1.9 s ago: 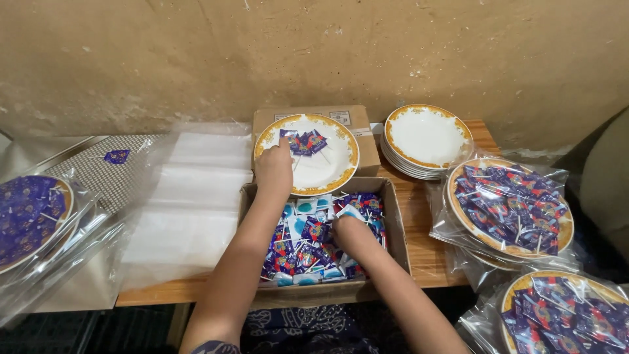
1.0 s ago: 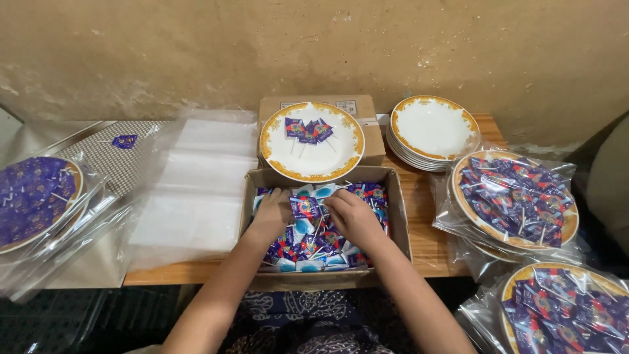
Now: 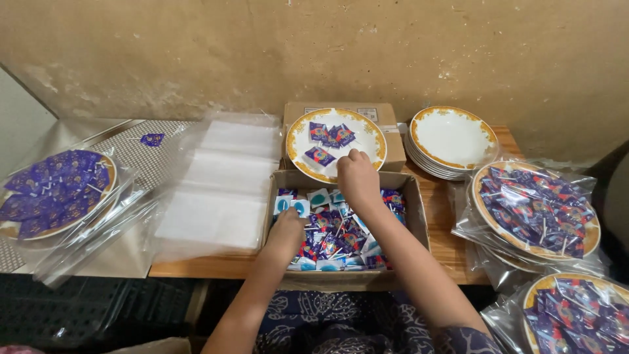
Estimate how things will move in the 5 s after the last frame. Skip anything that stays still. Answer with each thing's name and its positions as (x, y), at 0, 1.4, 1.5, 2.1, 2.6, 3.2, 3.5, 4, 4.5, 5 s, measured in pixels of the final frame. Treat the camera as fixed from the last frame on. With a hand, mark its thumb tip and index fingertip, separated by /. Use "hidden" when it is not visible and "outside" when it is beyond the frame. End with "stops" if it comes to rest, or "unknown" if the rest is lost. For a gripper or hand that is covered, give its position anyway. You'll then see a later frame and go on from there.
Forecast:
purple wrapped lollipop: (319, 156) (329, 134) stops
purple wrapped lollipop: hidden hidden hidden (336, 194) (311, 147) (306, 142) (316, 138) stops
purple wrapped lollipop: hidden hidden hidden hidden hidden hidden hidden hidden (347, 196) (365, 155)
left hand: (301, 229)/(306, 228) (307, 228)/(307, 226) (307, 225)/(307, 224) (314, 207)/(312, 205) (294, 159)/(294, 158) (293, 149)/(297, 147) (312, 154)/(308, 144) (297, 220)/(295, 225) (307, 208)/(307, 209) (307, 218)/(308, 220)
right hand: (343, 167)/(343, 170) (378, 218)/(378, 217) (381, 217)/(382, 217) (367, 227)/(370, 224) (366, 229)/(371, 224) (365, 227)/(370, 225) (367, 228)/(371, 227) (369, 229)/(371, 227) (365, 198)/(363, 197) (388, 171)/(389, 171)

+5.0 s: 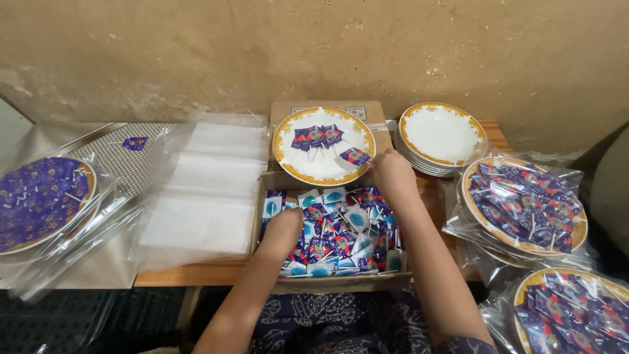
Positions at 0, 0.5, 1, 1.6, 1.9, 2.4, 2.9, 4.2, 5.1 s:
purple wrapped lollipop: (355, 156) (339, 137) stops
purple wrapped lollipop: hidden hidden hidden hidden hidden (332, 173) (355, 167) (302, 144) (302, 135)
left hand: (298, 222)/(299, 224) (293, 223)/(297, 224) (289, 223)/(292, 223) (305, 216)/(306, 217) (313, 206)/(315, 205) (310, 185)/(311, 182) (335, 177)/(336, 175) (289, 159)/(288, 159) (287, 207)/(286, 202)
right hand: (378, 172)/(379, 171) (356, 149)/(356, 150) (344, 171)/(349, 173) (366, 227)/(367, 231) (348, 228)/(348, 225) (341, 219)/(340, 226) (345, 225)/(342, 225) (349, 232)/(345, 230) (347, 219)/(341, 219)

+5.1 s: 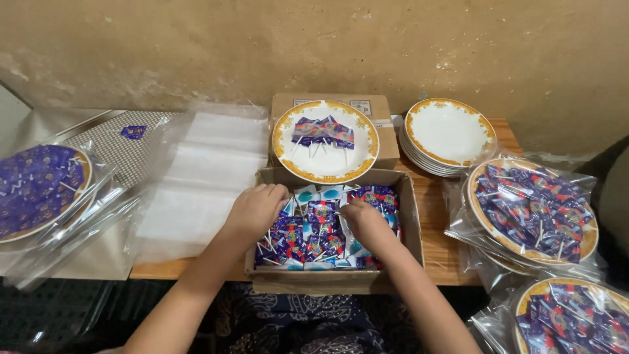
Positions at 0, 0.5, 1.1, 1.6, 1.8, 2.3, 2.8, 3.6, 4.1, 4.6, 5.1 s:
purple wrapped lollipop: (322, 210) (322, 208) (347, 157) (346, 138) stops
purple wrapped lollipop: hidden hidden hidden hidden hidden hidden hidden (352, 165) (322, 132) (323, 128) (315, 128)
left hand: (285, 203)/(285, 197) (278, 216)/(274, 216) (287, 219)/(286, 223) (284, 221)/(284, 222) (285, 220)/(285, 222) (287, 221)/(285, 221) (291, 222)/(288, 220) (328, 176)/(325, 177) (307, 146)/(310, 144) (318, 142)/(317, 130) (323, 232)/(311, 224)
right hand: (346, 216)/(340, 216) (344, 211)/(341, 211) (366, 169)/(364, 169) (359, 144)/(360, 145) (354, 144)/(352, 144) (351, 208)/(353, 210) (348, 209)/(350, 205) (367, 231)/(370, 231) (366, 232)/(367, 232) (367, 231)/(367, 230) (373, 216)/(373, 214)

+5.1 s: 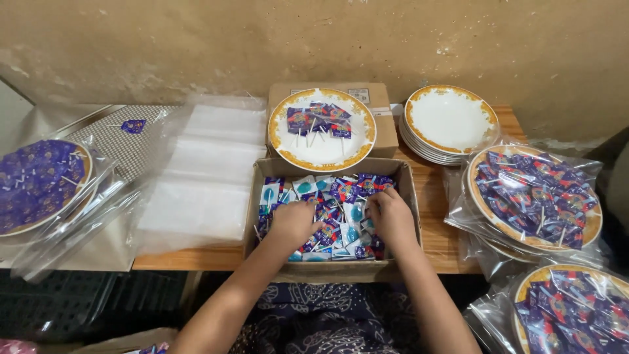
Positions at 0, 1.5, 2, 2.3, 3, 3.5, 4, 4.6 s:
purple wrapped lollipop: hidden hidden hidden hidden (315, 177) (343, 157) (305, 124) (302, 125)
left hand: (321, 223)/(309, 215) (293, 200)/(300, 197) (293, 207)/(300, 201) (291, 214)/(295, 215) (294, 191)/(297, 189) (317, 167)/(322, 164) (289, 141)/(292, 137) (297, 140)/(289, 123)
right hand: (370, 206)/(371, 204) (352, 129)/(356, 132) (372, 141)/(375, 141) (373, 205)/(370, 197) (371, 217)/(369, 214) stops

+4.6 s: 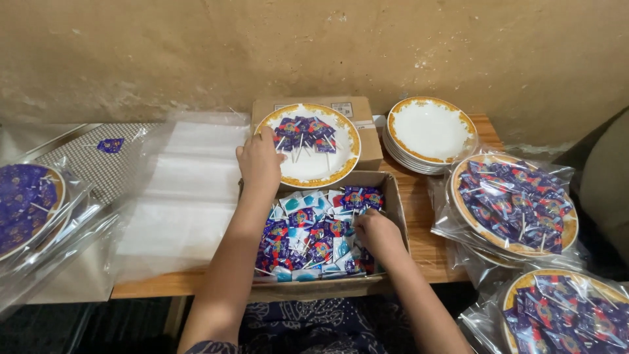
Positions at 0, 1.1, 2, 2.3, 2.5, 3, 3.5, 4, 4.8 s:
purple wrapped lollipop: hidden (342, 199) (329, 141) (325, 141) stops
purple wrapped lollipop: hidden hidden hidden hidden hidden hidden (330, 194) (298, 138) (293, 122)
left hand: (281, 155)/(272, 140) (280, 224)/(283, 224) (284, 225)/(285, 227) (283, 228)/(285, 229) (280, 226)/(281, 230) (282, 222)/(283, 222) (301, 207)/(302, 204) (287, 157)/(286, 158) (287, 140)/(281, 131)
right hand: (358, 231)/(357, 228) (365, 203)/(367, 201) (344, 148)/(353, 146) (335, 145)/(346, 145) (330, 152)/(340, 152) (352, 212)/(356, 215) stops

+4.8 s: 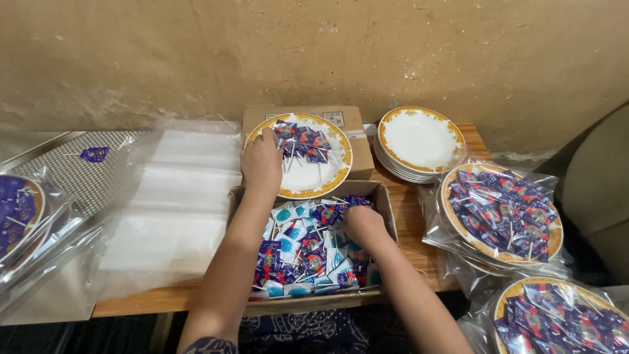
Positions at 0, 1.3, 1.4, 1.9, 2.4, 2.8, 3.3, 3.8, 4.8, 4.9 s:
purple wrapped lollipop: hidden (316, 221) (312, 219) (333, 208) (317, 151) stops
purple wrapped lollipop: hidden hidden hidden hidden hidden hidden hidden hidden (315, 200) (313, 187)
left hand: (278, 151)/(273, 142) (294, 236)/(296, 233) (292, 233)/(295, 231) (287, 254)/(279, 246) (279, 256)/(278, 251) (278, 255)/(278, 248) (274, 248)/(274, 246) (272, 246)/(273, 245) (287, 215)/(286, 213) (286, 203)/(285, 202)
right hand: (343, 227)/(347, 225) (339, 225)/(339, 225) (336, 223)/(337, 223) (356, 216)/(357, 216) (334, 169)/(334, 169) (327, 157)/(325, 156) (333, 211)/(332, 211) (333, 209)/(339, 207) (351, 226)/(352, 226) (351, 227)/(353, 226)

